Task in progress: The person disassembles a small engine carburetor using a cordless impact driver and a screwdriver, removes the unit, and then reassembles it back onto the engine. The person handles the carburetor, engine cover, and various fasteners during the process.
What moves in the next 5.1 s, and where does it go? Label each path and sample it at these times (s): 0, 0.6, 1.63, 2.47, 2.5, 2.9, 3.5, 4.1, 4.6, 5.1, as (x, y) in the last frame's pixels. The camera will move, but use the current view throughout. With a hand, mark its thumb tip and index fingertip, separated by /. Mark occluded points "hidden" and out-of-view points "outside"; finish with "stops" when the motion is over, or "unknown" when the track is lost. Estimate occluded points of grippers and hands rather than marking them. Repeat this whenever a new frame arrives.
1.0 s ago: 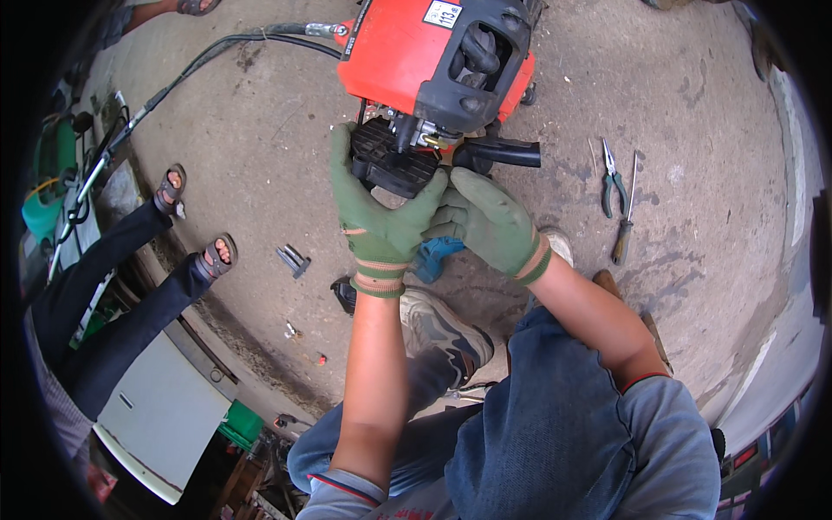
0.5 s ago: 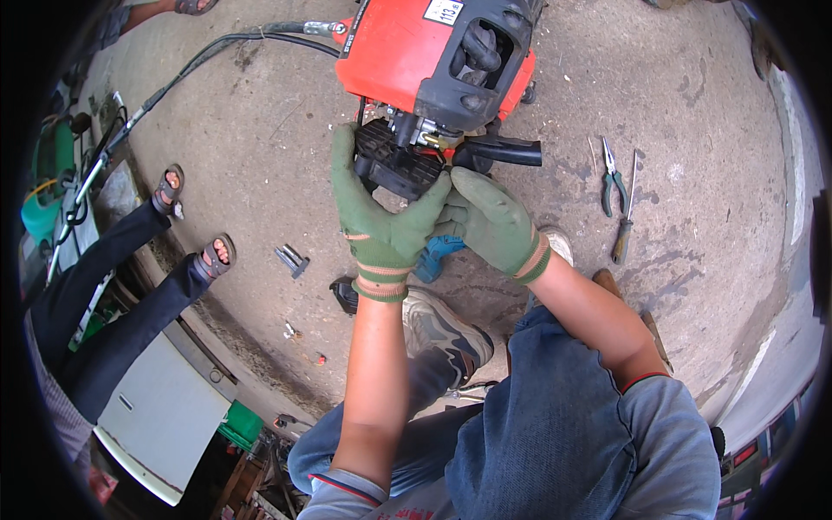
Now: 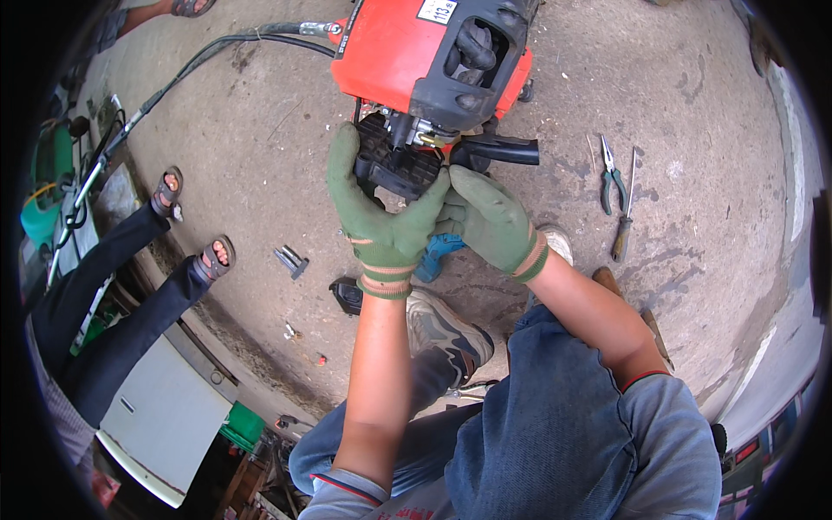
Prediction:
needle-nose pliers: (611, 174) (611, 174) (637, 201) (487, 148) (489, 148) (503, 150) (503, 154) (578, 176) stops
left hand: (443, 179)/(346, 132) (446, 175)/(351, 128) (458, 171)/(374, 116) (463, 169)/(379, 112) (463, 169)/(380, 112) (467, 167)/(379, 106) (465, 161)/(363, 105) (453, 176)/(352, 133) (457, 157)/(352, 123) (392, 173)/(323, 117)
right hand: (463, 175)/(430, 173) (467, 177)/(441, 182) (635, 262)/(618, 230) (537, 209)/(535, 195) (537, 208)/(536, 195) (554, 212)/(537, 194) (566, 224)/(541, 193) (590, 66)/(594, 41) outside outside

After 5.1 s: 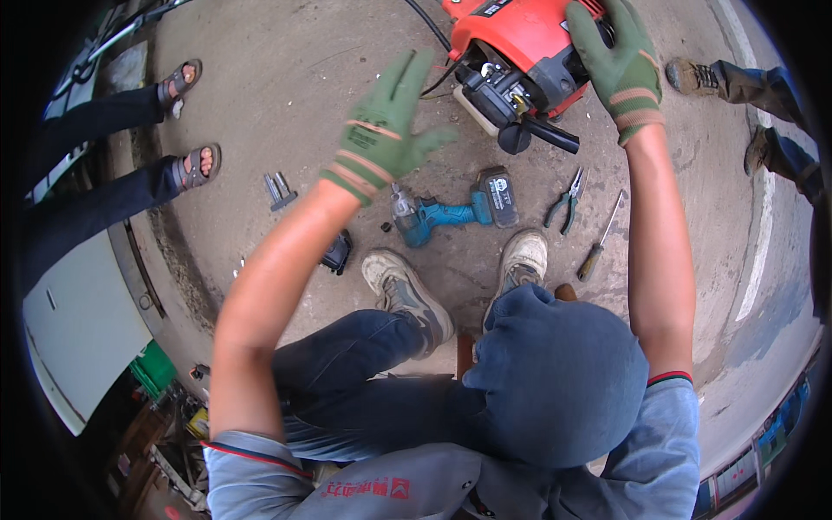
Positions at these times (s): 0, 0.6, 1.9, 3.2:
teal cordless impact driver: (445, 213) (426, 212) (493, 243) (499, 235)
left hand: (448, 125)/(421, 53) (349, 190)/(348, 175) (416, 165)/(433, 158) (444, 181)/(456, 160)
right hand: (596, 18)/outside (455, 222)/(444, 191) (506, 264)/(501, 228) (500, 262)/(499, 229)

